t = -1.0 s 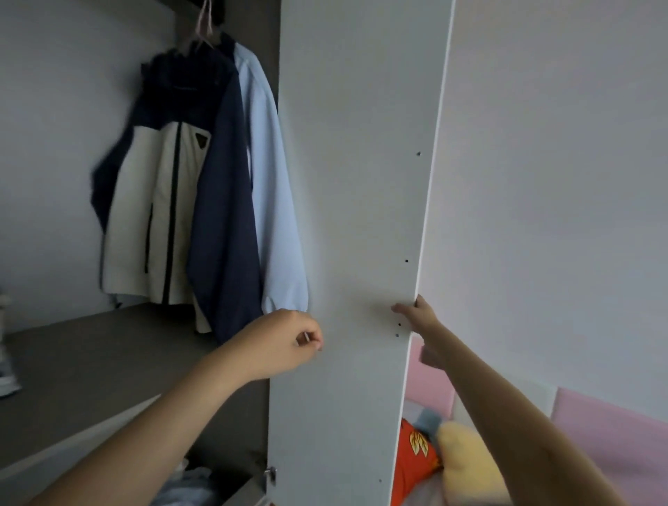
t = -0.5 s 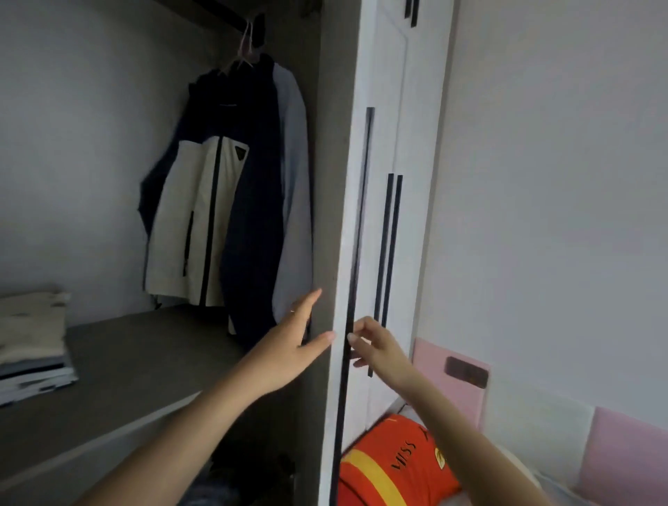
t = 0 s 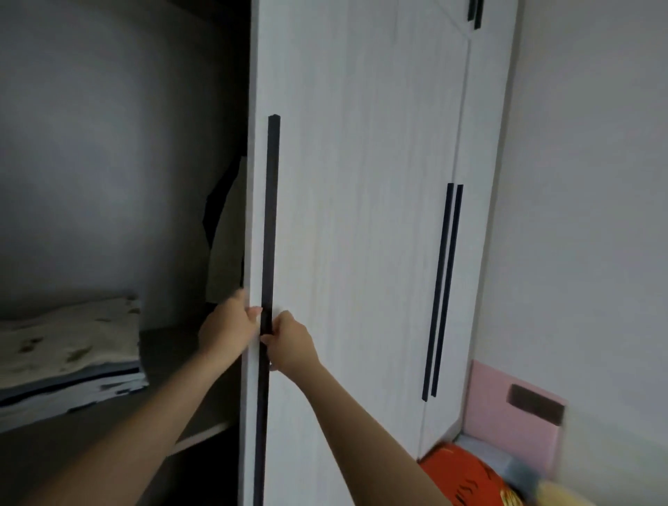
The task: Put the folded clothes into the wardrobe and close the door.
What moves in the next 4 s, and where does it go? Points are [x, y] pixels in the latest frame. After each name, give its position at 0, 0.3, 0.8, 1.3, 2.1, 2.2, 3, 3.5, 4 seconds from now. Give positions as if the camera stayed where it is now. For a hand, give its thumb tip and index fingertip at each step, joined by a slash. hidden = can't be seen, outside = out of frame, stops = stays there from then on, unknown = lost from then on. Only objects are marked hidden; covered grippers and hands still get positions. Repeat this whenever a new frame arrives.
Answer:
white wardrobe door with long black handle (right-hinged): [313, 256] [293, 250] [302, 269] [287, 341] [287, 341] [287, 341] [287, 341] [302, 284] [297, 285]
white wardrobe door with long black handle (left-hinged): hidden hidden outside outside outside outside [52, 297] [80, 289] [85, 293]
left hand: [256, 303]/[250, 301] [237, 294]/[229, 287] [228, 293]/[224, 277] unknown
right hand: [264, 336]/[269, 332] [245, 322]/[250, 312] [256, 342]/[255, 341] outside outside outside [231, 448]/[235, 388] [222, 367]/[222, 371] [229, 380]/[222, 388]

